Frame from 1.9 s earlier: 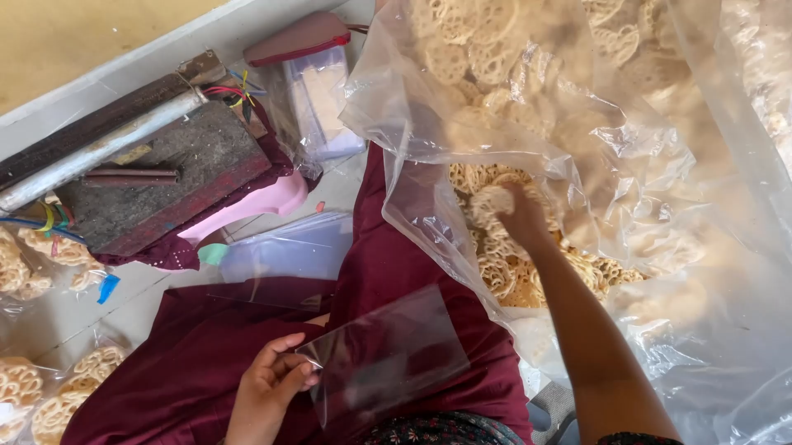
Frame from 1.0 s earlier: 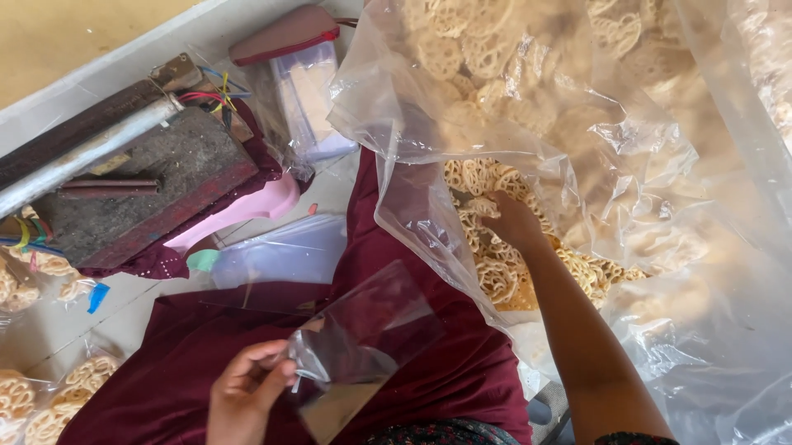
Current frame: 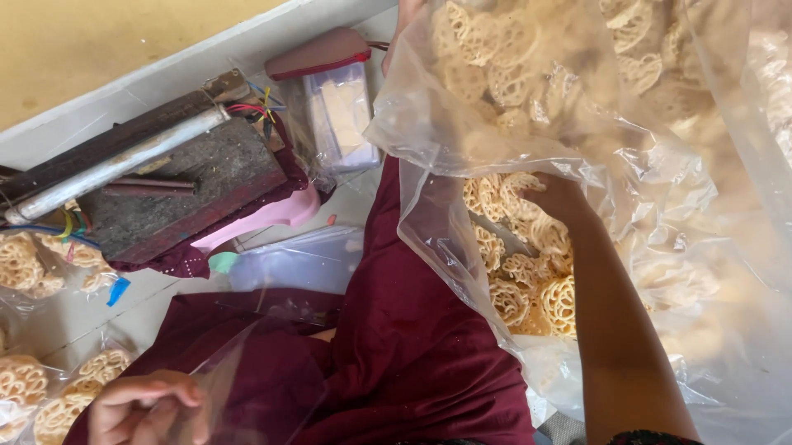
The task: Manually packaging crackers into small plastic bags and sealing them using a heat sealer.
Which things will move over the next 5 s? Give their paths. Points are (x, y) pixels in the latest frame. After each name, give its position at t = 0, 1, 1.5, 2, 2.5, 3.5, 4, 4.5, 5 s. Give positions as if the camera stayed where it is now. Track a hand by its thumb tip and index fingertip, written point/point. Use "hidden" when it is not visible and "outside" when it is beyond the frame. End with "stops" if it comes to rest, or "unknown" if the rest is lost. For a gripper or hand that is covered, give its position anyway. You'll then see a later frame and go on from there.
small clear plastic bag: (254, 383) (291, 360) (298, 344) (361, 418) (323, 355) (406, 367) (363, 385) (315, 401) (289, 428)
bunch of round lattice crackers: (522, 198) (337, 365) (289, 349) (359, 444) (335, 388) (392, 394) (355, 426) (316, 431) outside
round lattice crackers: hidden hidden hidden hidden hidden (452, 302) (367, 376) (317, 393) (288, 423)
left hand: (195, 422)/(166, 391) (290, 374)/(289, 338) (299, 371)/(311, 318) outside/(370, 417) (326, 399)/(328, 344) (396, 425)/(386, 352) (360, 409)/(367, 362) (318, 444)/(295, 363) outside/(228, 422)
right hand: (522, 195)/(536, 177) (349, 379)/(340, 362) (309, 367)/(311, 351) (398, 377)/(389, 361) (526, 266)/(518, 252) (479, 302)/(464, 279) (413, 414)/(385, 373) (378, 358)/(369, 356) (372, 377)/(355, 377)

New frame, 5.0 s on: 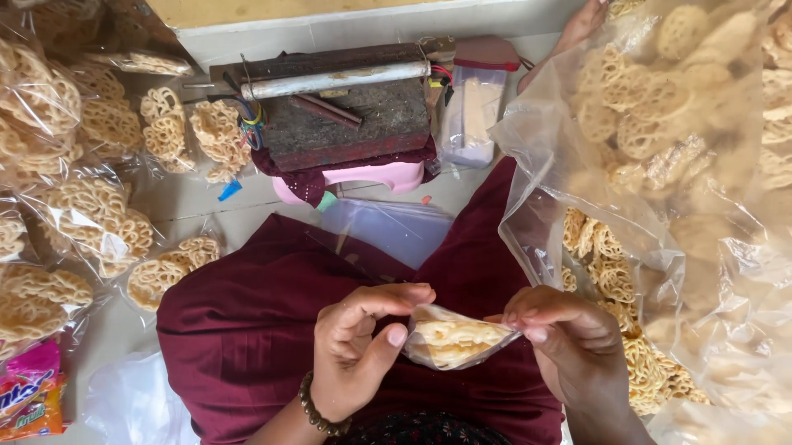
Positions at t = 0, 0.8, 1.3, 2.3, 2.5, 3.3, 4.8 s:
small clear plastic bag: (455, 337) (447, 313) (424, 234) (378, 162) (383, 205) (392, 381) hidden
bunch of round lattice crackers: (448, 354) hidden hidden (378, 186) (382, 213) hidden hidden
round lattice crackers: (455, 333) (444, 311) (424, 231) (378, 135) (381, 165) (396, 380) hidden
left hand: (409, 331)/(410, 309) (397, 314)/(397, 297) (370, 243)/(369, 236) (325, 106)/(332, 108) (374, 179)/(383, 182) (293, 434)/(336, 385) (455, 341)/(460, 332)
right hand: (532, 329)/(530, 319) (513, 333)/(502, 326) (472, 228)/(471, 226) (426, 92)/(425, 94) (383, 171)/(386, 170) (395, 387)/(372, 343) (641, 354)/(647, 338)

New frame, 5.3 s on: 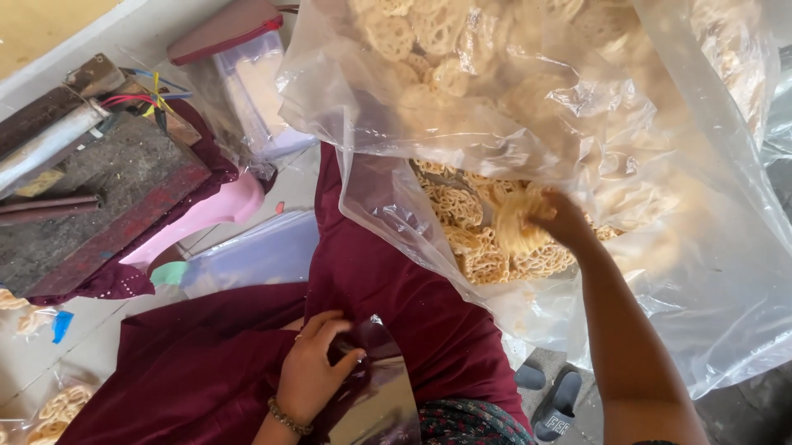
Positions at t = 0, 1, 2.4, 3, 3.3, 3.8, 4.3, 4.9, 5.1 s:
small clear plastic bag: (371, 389) (242, 384) (317, 401) (168, 351) (238, 431) (224, 384) (220, 370) (341, 386) (337, 382)
bunch of round lattice crackers: hidden hidden (508, 215) (328, 314) (266, 377) (268, 364) (223, 368) (344, 411) (340, 413)
left hand: (360, 356)/(348, 331) (145, 395)/(140, 379) (248, 396)/(257, 364) (212, 400)/(199, 388) (209, 393)/(179, 397) (216, 395)/(203, 376) (231, 399)/(217, 348) (336, 416)/(345, 374) (341, 435)/(351, 378)
right hand: (526, 217)/(535, 195) (527, 220)/(527, 192) (522, 213)/(522, 203) (351, 315)/(339, 285) (281, 395)/(279, 330) (282, 371)/(271, 361) (244, 391)/(241, 368) (348, 358)/(343, 352) (482, 237)/(483, 218)

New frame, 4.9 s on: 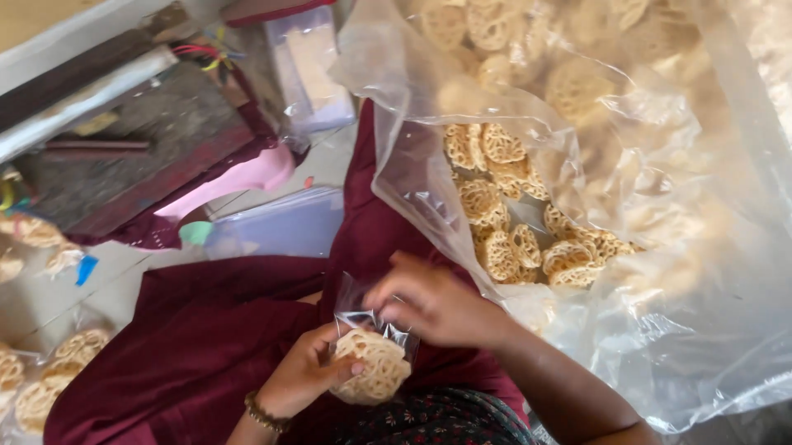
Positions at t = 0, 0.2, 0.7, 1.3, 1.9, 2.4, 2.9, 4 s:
small clear plastic bag: (371, 340) (364, 338) (358, 312) (385, 304) (368, 316) (320, 395) (297, 341) (293, 330)
bunch of round lattice crackers: (369, 366) (365, 367) (364, 339) (369, 334) (351, 350) (319, 431) (298, 380) hidden
round lattice crackers: hidden hidden (479, 200) (512, 204) (361, 287) (326, 353) (295, 336) (290, 328)
left hand: (362, 369)/(372, 333) (366, 385)/(377, 338) (363, 351)/(367, 301) (372, 342)/(368, 288) (360, 353)/(350, 303) (322, 359)/(344, 326) (300, 362)/(281, 299) (238, 359)/(236, 340)
right hand: (385, 312)/(380, 306) (513, 226)/(515, 208) (488, 220)/(499, 207) (514, 207)/(516, 180) (391, 281)/(397, 277) (362, 335)/(367, 328) (349, 305)/(343, 298) (361, 319)/(355, 322)

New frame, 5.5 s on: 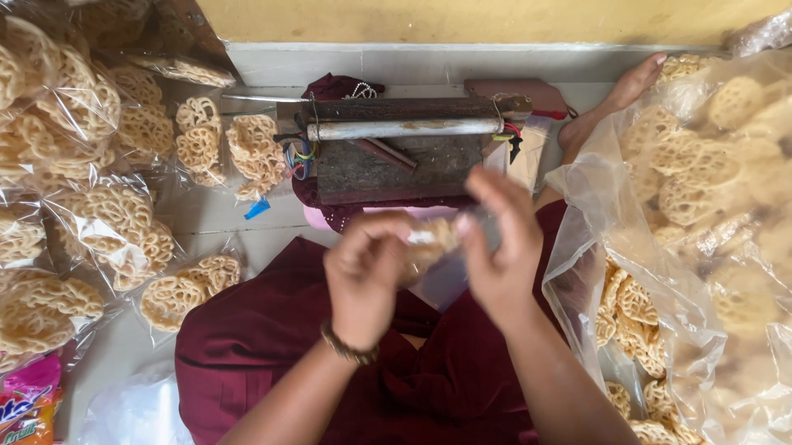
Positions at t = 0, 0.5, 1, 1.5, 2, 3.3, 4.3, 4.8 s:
small clear plastic bag: (431, 245) (467, 399) hidden hidden hidden hidden hidden hidden
small clear plastic bag: hidden hidden hidden hidden hidden outside (394, 399) (366, 336)
round lattice crackers: (428, 240) (456, 401) hidden hidden hidden hidden hidden hidden
bunch of round lattice crackers: hidden hidden hidden hidden (651, 300) (646, 373) (494, 368) (459, 354)
left hand: (405, 230)/(410, 224) (386, 437)/(373, 369) unknown
right hand: (458, 211)/(462, 188) (491, 439)/(471, 335) outside/(445, 397) (644, 317)/(665, 298) (647, 300)/(651, 313) (660, 390)/(655, 397) (524, 395)/(502, 350) (471, 387)/(480, 366)

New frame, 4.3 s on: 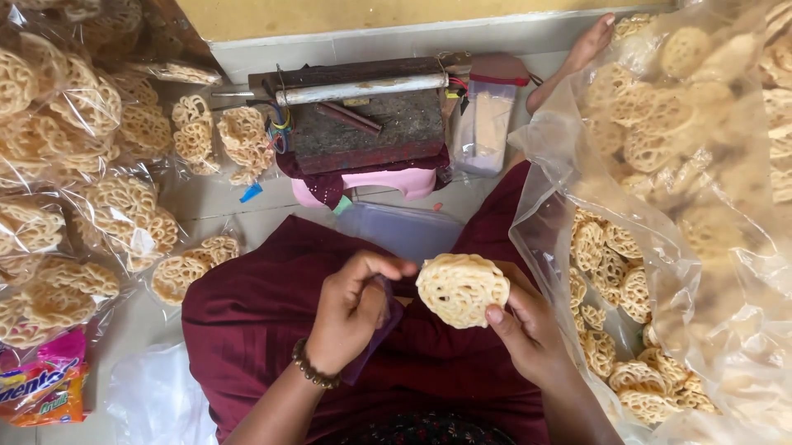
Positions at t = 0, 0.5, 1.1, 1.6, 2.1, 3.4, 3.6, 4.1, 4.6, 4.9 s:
small clear plastic bag: (375, 324) (348, 274) (403, 300) (396, 272) (439, 312) (454, 327) (437, 321) (433, 306) (454, 298) (478, 314)
bunch of round lattice crackers: (462, 290) (435, 288) (458, 246) (422, 276) (436, 322) (453, 347) (439, 345) (439, 333) (441, 303) (456, 311)
round lattice crackers: hidden hidden hidden hidden hidden hidden hidden hidden (623, 307) (571, 307)
left hand: (376, 293)/(391, 274) (395, 295)/(406, 266) (417, 306)/(439, 280) (411, 298)/(424, 255) (429, 358)/(432, 285) (451, 352)/(450, 303) (436, 348)/(435, 302) (431, 346)/(436, 299) (433, 338)/(433, 273) (443, 338)/(459, 281)
right hand: (486, 308)/(469, 277) (447, 315)/(454, 297) (460, 278)/(461, 259) (437, 310)/(428, 296) (462, 311)/(462, 307) (596, 337)/(603, 313) (600, 346)/(599, 330) (574, 358)/(583, 321) (624, 317)/(631, 289) (564, 327)/(594, 296)

